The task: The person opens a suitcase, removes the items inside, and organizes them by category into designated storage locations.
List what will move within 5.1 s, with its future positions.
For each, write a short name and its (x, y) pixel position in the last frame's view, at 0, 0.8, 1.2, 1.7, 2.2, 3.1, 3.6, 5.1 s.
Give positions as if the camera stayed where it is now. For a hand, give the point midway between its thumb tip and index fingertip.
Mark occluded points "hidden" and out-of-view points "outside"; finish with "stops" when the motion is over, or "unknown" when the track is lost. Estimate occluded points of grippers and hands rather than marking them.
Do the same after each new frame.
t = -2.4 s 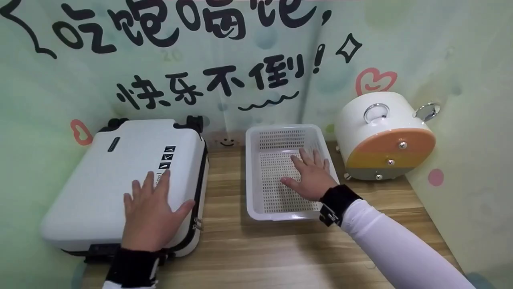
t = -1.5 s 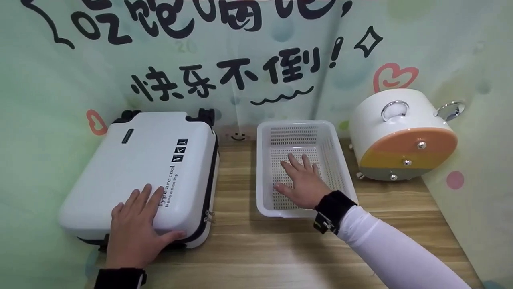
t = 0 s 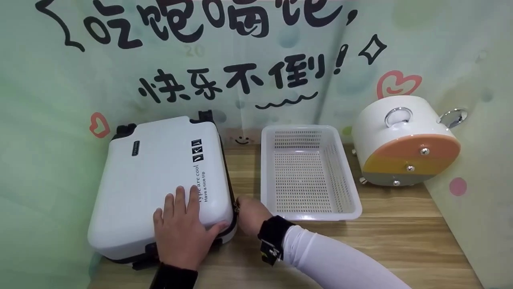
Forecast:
small white wheeled suitcase: (162, 188) (165, 186) (167, 187) (172, 187) (179, 189) (179, 189) (183, 189) (186, 188)
left hand: (209, 201) (184, 205) (185, 206) (191, 206) (202, 204) (170, 215) (178, 215) (183, 215)
right hand: (238, 206) (247, 212) (250, 214) (253, 211) (260, 215) (260, 213) (262, 209) (253, 229)

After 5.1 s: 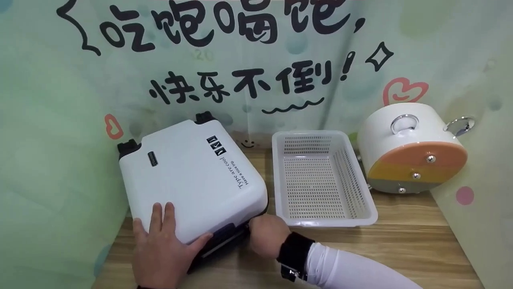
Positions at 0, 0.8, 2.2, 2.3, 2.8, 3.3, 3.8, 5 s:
small white wheeled suitcase: (192, 187) (196, 183) (197, 178) (196, 178) (197, 177) (197, 177) (194, 176) (193, 176)
left hand: (188, 215) (208, 220) (211, 209) (212, 208) (199, 198) (198, 197) (206, 195) (189, 190)
right hand: (256, 231) (270, 206) stops

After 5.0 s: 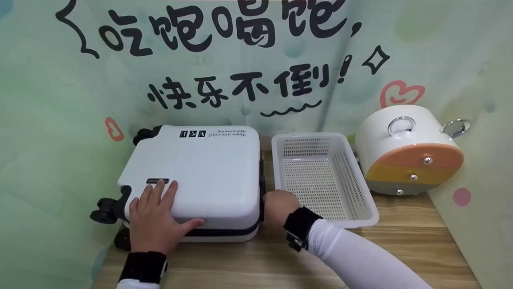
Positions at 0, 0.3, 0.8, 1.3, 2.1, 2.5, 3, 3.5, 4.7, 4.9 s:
left hand: (189, 195) (191, 194) (194, 194) (195, 193) (197, 192) (192, 191) (172, 194) (176, 198) (191, 206) (187, 210)
right hand: (268, 208) (269, 209) (272, 209) (274, 213) (270, 219) (268, 222) (268, 217) (262, 217) (252, 217) (254, 215)

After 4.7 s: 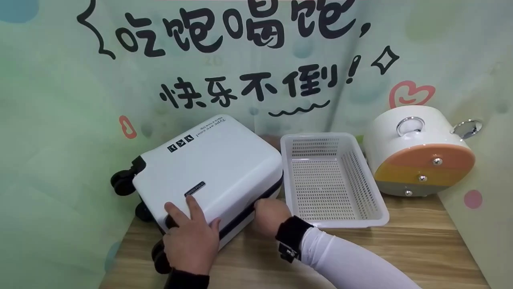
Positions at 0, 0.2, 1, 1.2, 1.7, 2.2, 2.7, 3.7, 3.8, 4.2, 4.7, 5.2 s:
left hand: (200, 201) (197, 205) (189, 209) (196, 208) (209, 206) (207, 203) (199, 199) (210, 198) (211, 198) (210, 201) (198, 203) (204, 202)
right hand: (259, 214) (261, 212) (262, 211) (262, 209) (261, 209) (263, 210) (262, 210) (263, 211) (264, 212) (266, 211) stops

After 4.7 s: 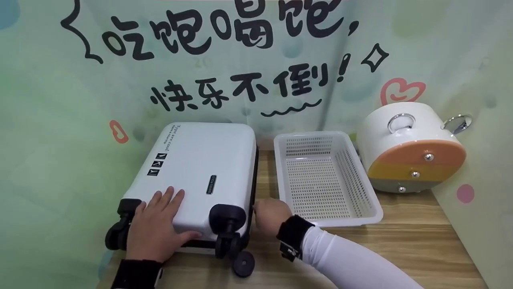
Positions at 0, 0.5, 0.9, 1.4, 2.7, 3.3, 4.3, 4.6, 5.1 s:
small white wheeled suitcase: (193, 185) (192, 185) (192, 183) (195, 181) (196, 181) (198, 179) stops
left hand: (191, 206) (197, 205) (202, 201) (206, 197) (183, 199) (189, 196) (198, 194) (198, 195) (174, 208)
right hand: (261, 212) (264, 213) (266, 212) (268, 208) (272, 205) (276, 207) (268, 202) (266, 195) (267, 189)

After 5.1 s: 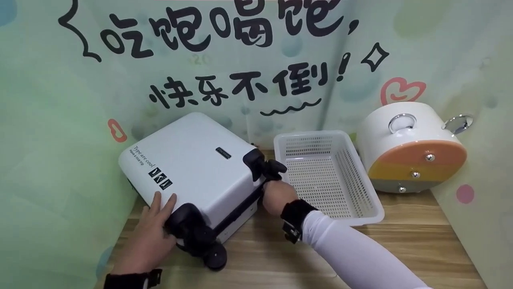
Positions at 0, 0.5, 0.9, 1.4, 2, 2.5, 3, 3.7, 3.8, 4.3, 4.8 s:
small white wheeled suitcase: (194, 176) (193, 177) (189, 177) (189, 178) (189, 179) (190, 181) (187, 181) (186, 180) (186, 180) (183, 180) (182, 183)
left hand: (173, 208) (181, 210) (188, 212) (199, 210) (210, 206) (208, 207) (211, 206) (208, 199) (205, 198) (210, 195) (216, 193)
right hand: (266, 189) (266, 192) (264, 193) (262, 196) (264, 194) (263, 195) (262, 194) (261, 198) (262, 199) (267, 206) (265, 202)

